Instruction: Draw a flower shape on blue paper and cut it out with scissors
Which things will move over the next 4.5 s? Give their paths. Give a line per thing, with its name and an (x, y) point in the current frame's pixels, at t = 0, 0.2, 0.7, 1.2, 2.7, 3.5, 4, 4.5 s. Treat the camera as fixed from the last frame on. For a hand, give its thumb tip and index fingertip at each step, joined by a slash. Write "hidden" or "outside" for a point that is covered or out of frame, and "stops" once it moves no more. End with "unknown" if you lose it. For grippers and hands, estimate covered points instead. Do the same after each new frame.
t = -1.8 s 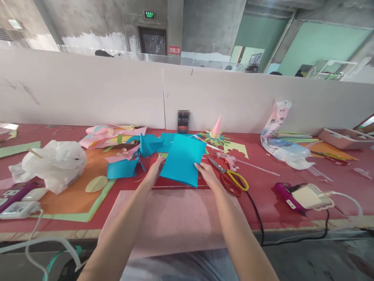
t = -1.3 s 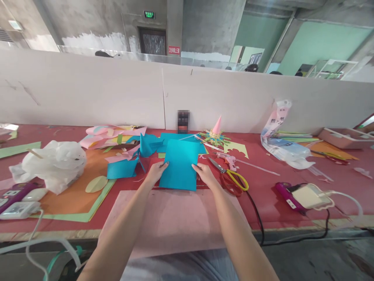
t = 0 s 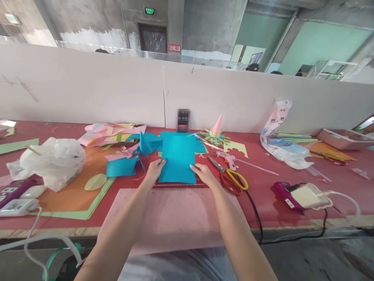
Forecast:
small blue paper sheet: (178, 160) (178, 160) (177, 157) (176, 157) (188, 171) (188, 174) stops
left hand: (167, 160)/(160, 167) (167, 160)/(160, 167) (166, 159)/(159, 167) (165, 159)/(161, 167) (182, 161)/(179, 157) stops
right hand: (191, 166)/(199, 172) (191, 167)/(199, 172) (189, 169)/(196, 175) (191, 170)/(192, 170) (227, 175)/(220, 161) (219, 160)/(213, 155) (202, 141)/(200, 138) (197, 139)/(197, 138)

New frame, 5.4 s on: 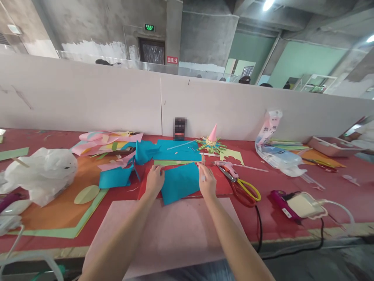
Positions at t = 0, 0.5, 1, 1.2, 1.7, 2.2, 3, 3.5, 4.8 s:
small blue paper sheet: (181, 183) (181, 184) (184, 182) stops
pale pink pen: (203, 166) (209, 170) (210, 171) (210, 170) (209, 170) (213, 174) (211, 168) (204, 169) (200, 174)
left hand: (162, 170)/(165, 168) (166, 178)/(161, 173) (162, 170)/(160, 167) (161, 170)/(159, 167) (165, 173)/(161, 168) (164, 173)/(161, 168) (167, 171)/(164, 165) (183, 188)/(186, 178) (178, 193)/(178, 178)
right hand: (200, 171)/(197, 166) (204, 173)/(205, 167) (209, 177)/(205, 168) (210, 177)/(205, 168) (206, 175)/(204, 169) (211, 173)/(210, 169) (205, 173)/(205, 165) (199, 172)/(198, 167) (192, 181)/(196, 173)

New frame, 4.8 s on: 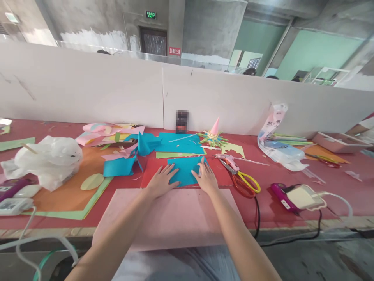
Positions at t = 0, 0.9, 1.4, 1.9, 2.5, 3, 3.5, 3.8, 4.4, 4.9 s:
pale pink pen: (201, 165) (202, 165) (204, 170) (195, 170) (191, 172) (193, 175) (192, 174) (191, 175) (192, 174) (194, 177)
left hand: (179, 182)/(179, 168) (179, 185)/(184, 178) (186, 195)/(185, 183) (184, 195)/(181, 183) (177, 198)/(175, 183) (171, 198)/(171, 186) stops
right hand: (193, 171)/(197, 165) (194, 169)/(199, 163) (198, 162)/(194, 165) (188, 163)/(186, 171) (179, 169)/(183, 176) (182, 169)/(185, 178) (180, 172)/(184, 180) (180, 172)/(184, 179) (180, 173)/(183, 180) (183, 172)/(186, 180)

